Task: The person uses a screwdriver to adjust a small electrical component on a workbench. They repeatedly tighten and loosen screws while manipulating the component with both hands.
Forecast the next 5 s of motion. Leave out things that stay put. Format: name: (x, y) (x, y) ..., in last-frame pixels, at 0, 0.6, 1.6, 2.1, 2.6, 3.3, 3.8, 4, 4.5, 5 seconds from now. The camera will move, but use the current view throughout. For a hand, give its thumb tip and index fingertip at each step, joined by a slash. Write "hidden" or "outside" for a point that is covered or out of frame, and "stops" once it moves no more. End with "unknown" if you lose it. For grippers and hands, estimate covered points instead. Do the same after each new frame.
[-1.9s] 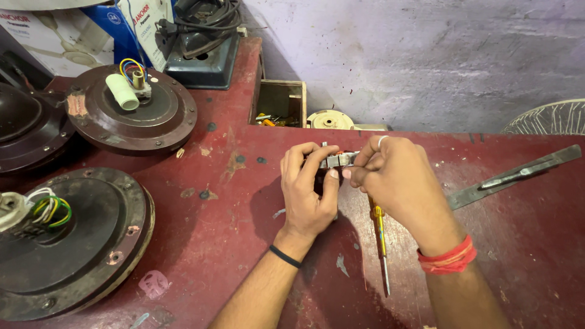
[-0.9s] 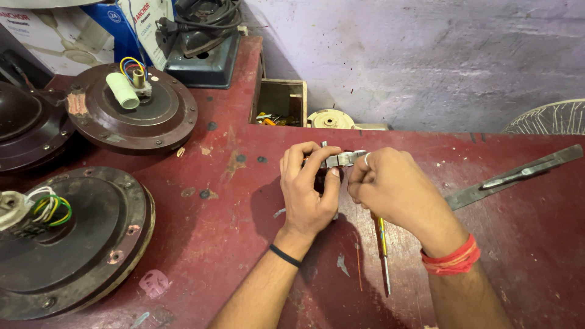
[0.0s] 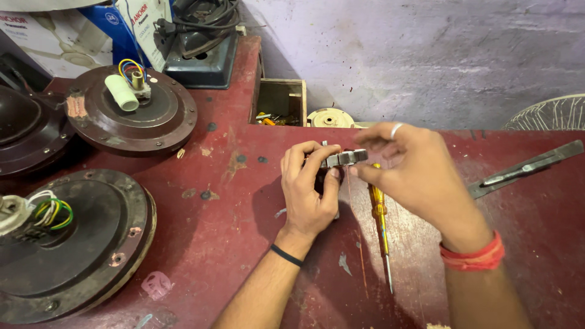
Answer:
thin copper wire strand: (356, 233) (358, 236) (358, 236) (346, 251) (351, 241) (356, 269) hidden hidden hidden (364, 243)
right hand: (354, 169)/(356, 144) (339, 167)/(336, 151) (355, 170)/(352, 151) (353, 185)/(345, 185) (359, 175)/(353, 182) (354, 240)/(349, 228) (365, 179)/(355, 181) (360, 155)/(357, 156) (353, 145)/(352, 146) (357, 138)/(358, 139)

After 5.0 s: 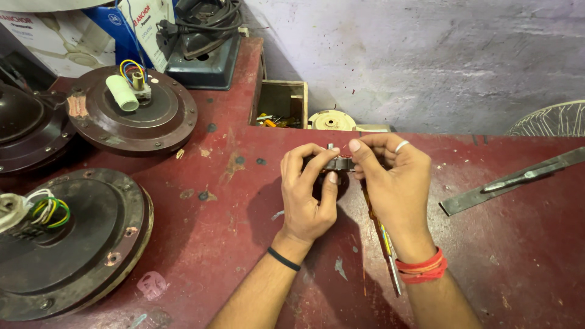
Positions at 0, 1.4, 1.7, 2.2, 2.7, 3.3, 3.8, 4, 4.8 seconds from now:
thin copper wire strand: (362, 247) (357, 252) (358, 262) (356, 268) (365, 273) (359, 281) (350, 271) (351, 265) (351, 265)
right hand: (353, 142)/(355, 143) (348, 197)/(352, 202) (344, 207)/(353, 214) (343, 206)/(351, 213) (350, 211)/(357, 217) (345, 225)/(353, 233) (350, 186)/(351, 188) (342, 172)/(346, 142) (344, 171)/(340, 151)

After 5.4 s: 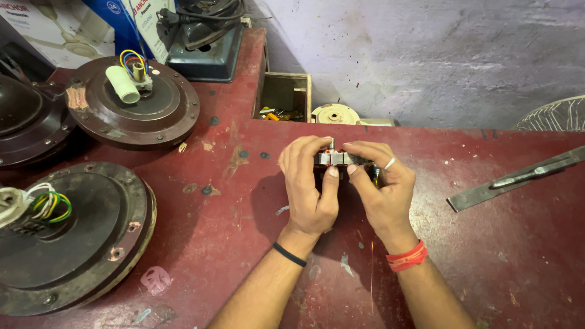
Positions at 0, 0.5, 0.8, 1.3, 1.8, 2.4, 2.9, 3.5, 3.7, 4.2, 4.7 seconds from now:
fan motor stator with metal shaft: (335, 161) (338, 163) (340, 163) (342, 162) (343, 162) (341, 162) (342, 162) (339, 163) (339, 160) (337, 160) (345, 177)
left hand: (334, 169)/(331, 142) (330, 168)/(330, 147) (330, 168)/(332, 147) (331, 167)/(333, 147) (334, 167)/(335, 147) (339, 172)/(335, 148) (336, 175)/(334, 148) (334, 175)/(334, 149) (332, 176)/(330, 148) (327, 166)/(328, 142) (325, 182)/(314, 147)
right hand: (351, 167)/(349, 148) (344, 174)/(344, 155) (338, 167)/(347, 150) (342, 167)/(351, 151) (342, 167)/(352, 152) (348, 169)/(353, 149) (350, 169)/(356, 148) (350, 170)/(354, 149) (349, 168)/(355, 147) (342, 170)/(351, 143) (352, 188)/(367, 162)

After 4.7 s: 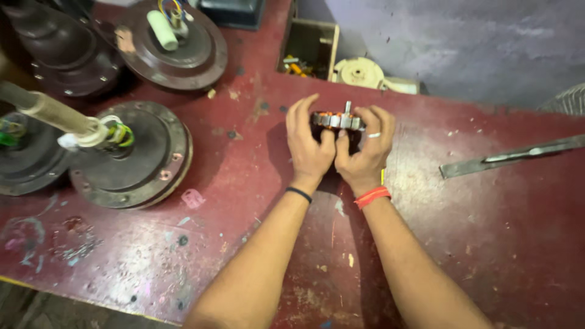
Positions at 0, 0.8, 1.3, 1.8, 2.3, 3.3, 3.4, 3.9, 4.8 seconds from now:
fan motor stator with metal shaft: (340, 123) (347, 120) (330, 115) (320, 123) (294, 119) (307, 106) (311, 103) (313, 102) (308, 103)
thin copper wire strand: hidden hidden (323, 189) (314, 208) (305, 228) hidden hidden hidden hidden
left hand: (323, 128)/(314, 96) (336, 220)/(340, 218) (280, 303)/(286, 296) (314, 155)/(316, 157) (310, 150)/(318, 150) (319, 147)/(323, 156) (309, 176)/(313, 184) (300, 165)/(293, 166) (279, 205)/(274, 196)
right hand: (345, 133)/(359, 110) (351, 136)/(357, 137) (335, 133)/(340, 135) (326, 174)/(329, 174) (309, 139)/(285, 130) (322, 130)/(310, 119) (326, 130)/(314, 118) (320, 134)/(310, 125) (319, 138)/(305, 130)

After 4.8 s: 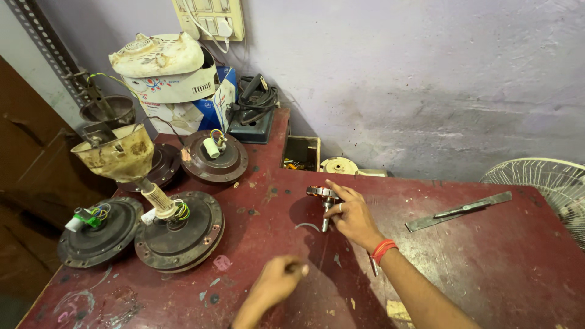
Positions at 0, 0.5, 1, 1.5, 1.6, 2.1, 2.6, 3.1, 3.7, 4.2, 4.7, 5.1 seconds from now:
fan motor stator with metal shaft: (324, 195) (325, 196) (326, 197) (336, 205) (338, 207) (340, 209) (332, 206) (328, 204) (335, 205) stops
thin copper wire strand: hidden hidden (337, 261) (337, 261) (337, 261) (342, 264) (347, 266) (340, 263) (334, 259) (345, 262) (349, 266) (342, 267)
left hand: (303, 269)/(299, 263) (333, 245)/(332, 240) (316, 224)/(310, 201) (333, 212)/(330, 193) (336, 213)/(333, 193) (330, 227)/(345, 219) (322, 222)/(333, 208) (330, 208)/(328, 196) (329, 207)/(330, 194) (330, 208)/(339, 198) stops
right hand: (333, 218)/(323, 213) (327, 201)/(327, 186) (330, 202)/(330, 188) (340, 215)/(344, 194) (344, 215)/(355, 200) (337, 233)/(334, 233) (342, 205)/(342, 204) (339, 198)/(341, 197) (338, 223)/(341, 223) (341, 214)/(344, 216) (346, 209)/(350, 214) (341, 212)/(344, 213)

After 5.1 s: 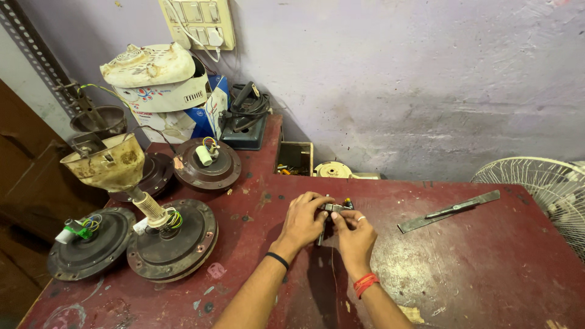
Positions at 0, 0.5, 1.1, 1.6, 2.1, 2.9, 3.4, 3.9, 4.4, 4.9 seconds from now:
right hand: (335, 214)/(338, 215) (337, 220)/(339, 216) (332, 233)/(332, 232) (336, 238)/(337, 237) (331, 243)/(334, 243) (331, 214)/(334, 198) (331, 213)/(333, 200) (333, 214)/(335, 202) (331, 215)/(334, 201) (328, 213)/(333, 203)

